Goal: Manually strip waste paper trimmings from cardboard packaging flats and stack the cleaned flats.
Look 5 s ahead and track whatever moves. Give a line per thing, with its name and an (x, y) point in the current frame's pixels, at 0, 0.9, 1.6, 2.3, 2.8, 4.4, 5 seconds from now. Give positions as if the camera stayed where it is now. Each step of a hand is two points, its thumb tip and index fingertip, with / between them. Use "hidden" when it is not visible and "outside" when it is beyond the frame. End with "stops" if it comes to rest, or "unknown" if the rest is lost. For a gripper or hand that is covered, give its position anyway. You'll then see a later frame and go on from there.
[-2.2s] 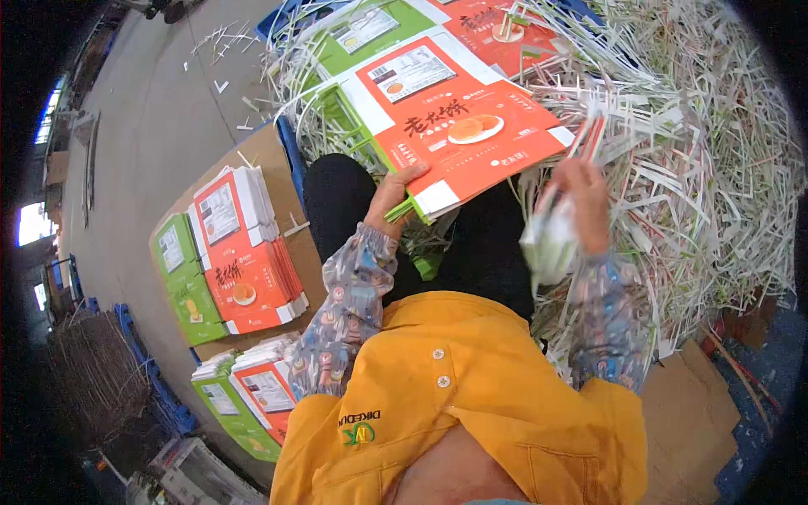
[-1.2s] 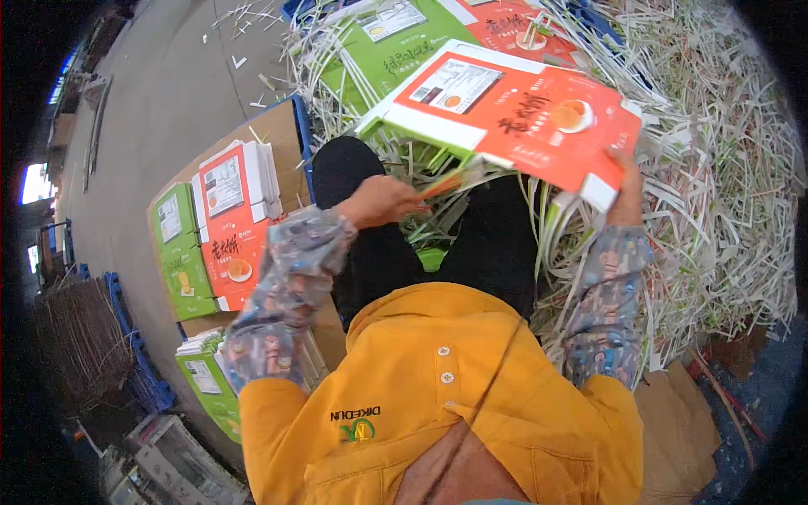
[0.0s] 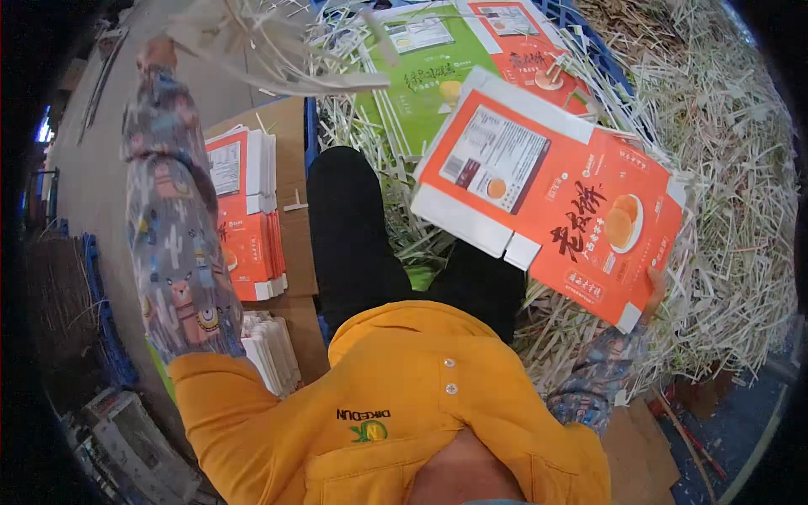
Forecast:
bundle of orange carton flats: (549, 196) (482, 176) (460, 192) (374, 125) (286, 157) (285, 78) (450, 95)
tangle of paper strips: hidden hidden (600, 167) (599, 152) (571, 193) (603, 146) (665, 210)
left hand: (160, 48)/(162, 40) (445, 204)/(447, 196) (414, 211)/(417, 200) (242, 162)/(261, 133) (214, 192)/(224, 156) (197, 140)/(211, 113) (382, 110)/(380, 103)
right hand: (649, 270)/(640, 248) (487, 267)/(478, 280) (536, 177)/(538, 187) (632, 167)/(638, 157) (486, 186)/(478, 188) (679, 121)/(687, 121) (563, 92)/(588, 72)

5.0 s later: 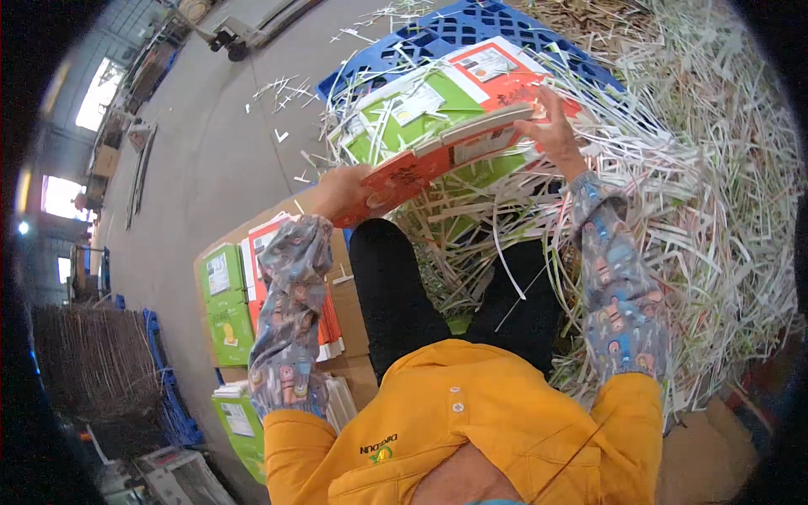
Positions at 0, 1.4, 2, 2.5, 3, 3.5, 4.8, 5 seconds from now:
bundle of orange carton flats: (436, 158) (344, 133) (218, 272) (284, 295) stops
handful of loose paper strips: hidden hidden hidden hidden hidden (438, 166) (637, 265) (646, 249)
left hand: (376, 188)/(374, 183) (292, 235)/(259, 225) (262, 347)/(257, 342) (313, 343)/(312, 343) (311, 345)/(311, 344) (337, 364)/(322, 370) (393, 211)/(390, 206) (443, 219)/(440, 213)
right hand: (520, 120)/(540, 90) (376, 93)/(376, 77) (152, 281)/(124, 286) (353, 231)/(344, 221) (410, 229)/(406, 217) (442, 176)/(440, 144) (629, 242)/(628, 231) (668, 266)/(668, 249)

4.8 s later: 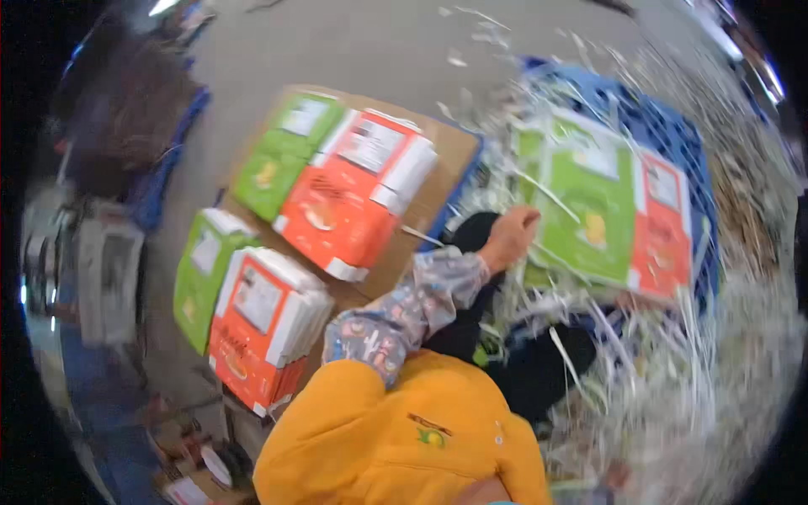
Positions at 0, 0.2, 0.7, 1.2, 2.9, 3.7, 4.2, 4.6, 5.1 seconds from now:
handful of loose paper strips: (612, 423) (633, 421) (654, 385) stops
left hand: (528, 229)/(528, 222) (541, 265)/(541, 257) (532, 271)/(538, 261) (529, 261)/(528, 251) (531, 255)/(534, 251) (531, 262)/(530, 257) (535, 264)/(531, 258) (542, 258)/(548, 253) (529, 255)/(525, 246)
right hand: (621, 402)/(627, 394) (631, 444)/(641, 433) (597, 287)/(610, 277) (535, 303)/(535, 305) (571, 265)/(567, 265) (586, 263)/(583, 260) (587, 264)/(584, 261) (582, 268)/(579, 266) (586, 257)/(585, 252)

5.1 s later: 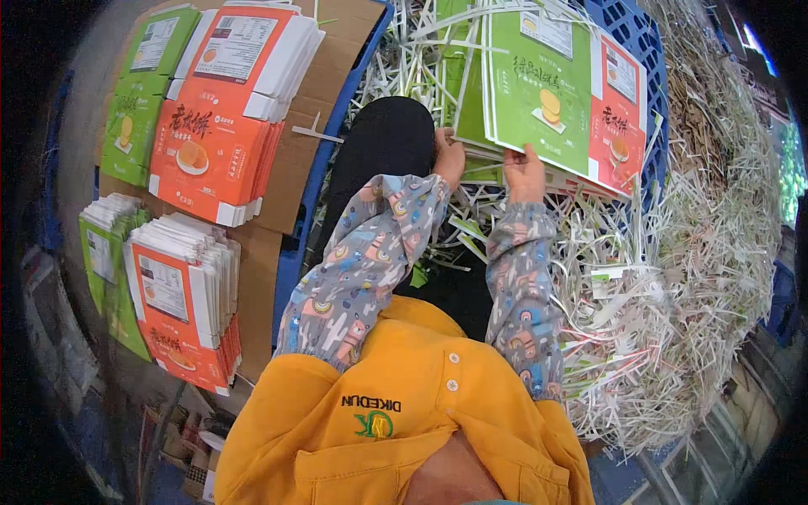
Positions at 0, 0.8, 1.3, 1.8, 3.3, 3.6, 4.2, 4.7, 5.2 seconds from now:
bundle of green-and-orange printed sheets: (562, 91) (566, 87) (542, 125) (521, 114) (553, 168) (549, 173) (548, 172) (532, 147) (535, 147)
left hand: (461, 142)/(455, 131) (478, 126)/(481, 130) (449, 154)/(447, 143) (396, 153)/(392, 147) (463, 170)/(461, 149) (463, 128)/(468, 111) (433, 89)/(425, 77) (459, 173)/(458, 170) (446, 182)/(445, 172)
right hand: (532, 146)/(531, 139) (543, 141)/(538, 139) (499, 205)/(489, 213) (581, 195)/(584, 194) (529, 248)/(531, 236) (530, 266)/(528, 255) (542, 261)/(535, 251) (504, 220)/(503, 208) (520, 227)/(509, 217)

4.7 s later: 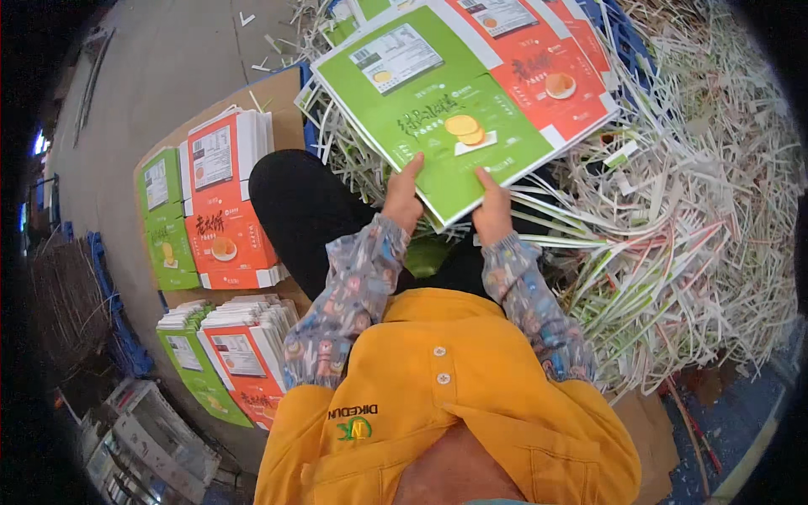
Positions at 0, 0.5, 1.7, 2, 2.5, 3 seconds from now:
bundle of green-and-orange printed sheets: (465, 95) (469, 92) (487, 92) (490, 99) (494, 102) (501, 106)
white edge trim strips: (537, 164) (537, 174) (572, 201) (574, 219) stops
green-white edge trim strips: (372, 141) (368, 142) (376, 113) (386, 127) (395, 139) (418, 173)
left hand: (418, 156)/(423, 154) (415, 170)/(415, 162) (433, 144)/(436, 136) (453, 164)/(451, 152) (447, 182)/(457, 185) (432, 214)/(431, 227)
right hand: (483, 172)/(482, 163) (506, 170)/(493, 168) (581, 217)/(582, 221) (578, 223)/(588, 211) (514, 162)/(507, 155) (540, 162)/(537, 154)

